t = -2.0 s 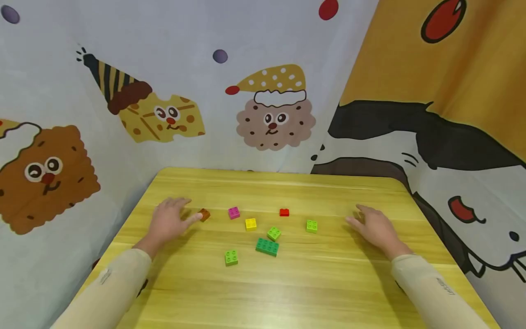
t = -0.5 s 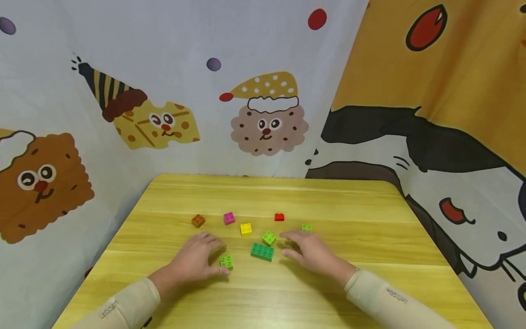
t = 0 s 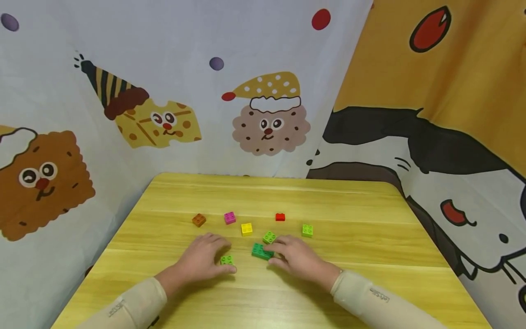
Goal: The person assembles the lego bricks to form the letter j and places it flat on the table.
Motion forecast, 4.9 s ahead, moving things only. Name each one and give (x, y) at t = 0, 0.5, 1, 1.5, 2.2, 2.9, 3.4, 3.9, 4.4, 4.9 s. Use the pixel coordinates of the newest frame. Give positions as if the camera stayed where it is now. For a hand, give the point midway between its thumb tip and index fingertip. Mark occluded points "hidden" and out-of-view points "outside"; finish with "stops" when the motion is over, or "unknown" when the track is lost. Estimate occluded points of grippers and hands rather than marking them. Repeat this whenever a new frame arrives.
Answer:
dark green long lego brick: (263, 251) (274, 256) stops
lime green square lego brick: (227, 261) (227, 263) (227, 263) (227, 260) (233, 258) (234, 256) (239, 249) (259, 245) (282, 251) (289, 253)
left hand: (234, 258) (232, 261) (228, 263) (228, 264) (236, 260) (239, 260) (243, 251) (263, 248) (287, 255) (293, 257)
right hand: (267, 257) (277, 259) (283, 252) (291, 251) (303, 249) (308, 249) (310, 248) stops

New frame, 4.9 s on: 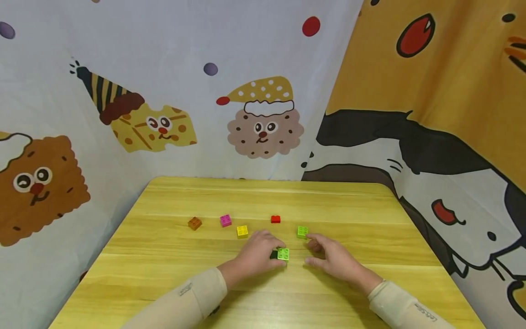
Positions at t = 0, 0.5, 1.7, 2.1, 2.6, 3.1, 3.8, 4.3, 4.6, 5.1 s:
yellow square lego brick: (242, 231) (242, 231) (242, 231) (242, 231) (242, 231) (242, 231) (242, 230) (243, 236) (249, 244) (256, 247)
left hand: (287, 258) (287, 257) (289, 259) (287, 259) (269, 243) (244, 244) (246, 233) (247, 240) (252, 246) (260, 250)
right hand: (307, 249) (307, 248) (300, 249) (302, 247) (308, 244) (310, 241) (309, 242) (301, 244) (297, 246) (293, 249)

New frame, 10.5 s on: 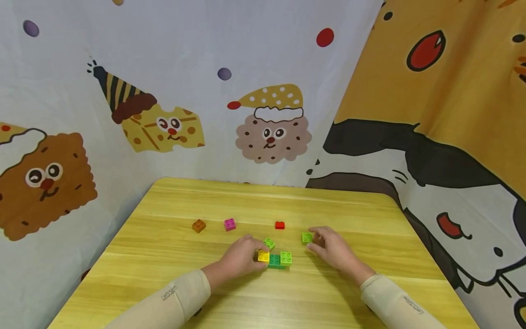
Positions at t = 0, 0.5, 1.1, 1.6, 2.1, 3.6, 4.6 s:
lime green square lego brick: (307, 238) (307, 238) (307, 237) (306, 238) (303, 238) (286, 253) (286, 254)
right hand: (310, 239) (308, 238) (306, 239) (304, 241) (301, 238) (282, 257) (286, 250)

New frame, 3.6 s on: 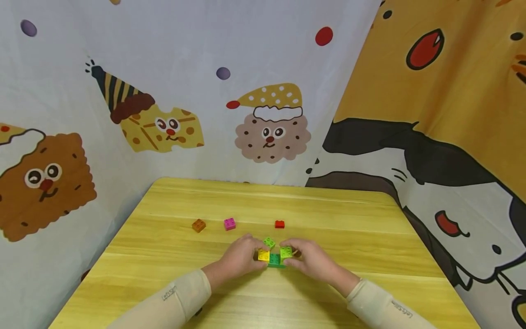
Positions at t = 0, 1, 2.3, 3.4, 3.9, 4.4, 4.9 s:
lime green square lego brick: (269, 242) (269, 242) (269, 242) (282, 238) (302, 244) (291, 241) (287, 247)
right hand: (282, 256) (286, 249) (286, 250) (287, 237) (303, 247) (291, 243) (286, 250)

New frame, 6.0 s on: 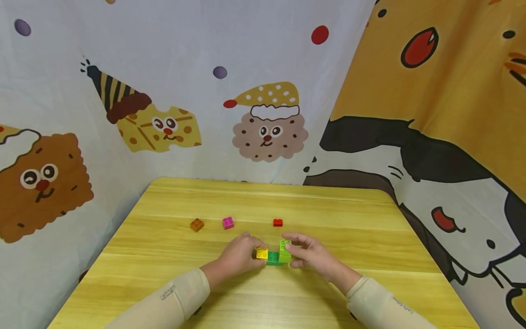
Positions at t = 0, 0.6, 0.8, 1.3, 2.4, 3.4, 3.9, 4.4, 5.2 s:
left hand: (268, 258) (268, 258) (268, 258) (268, 258) (268, 258) (262, 252) (239, 236) (229, 222) (232, 223)

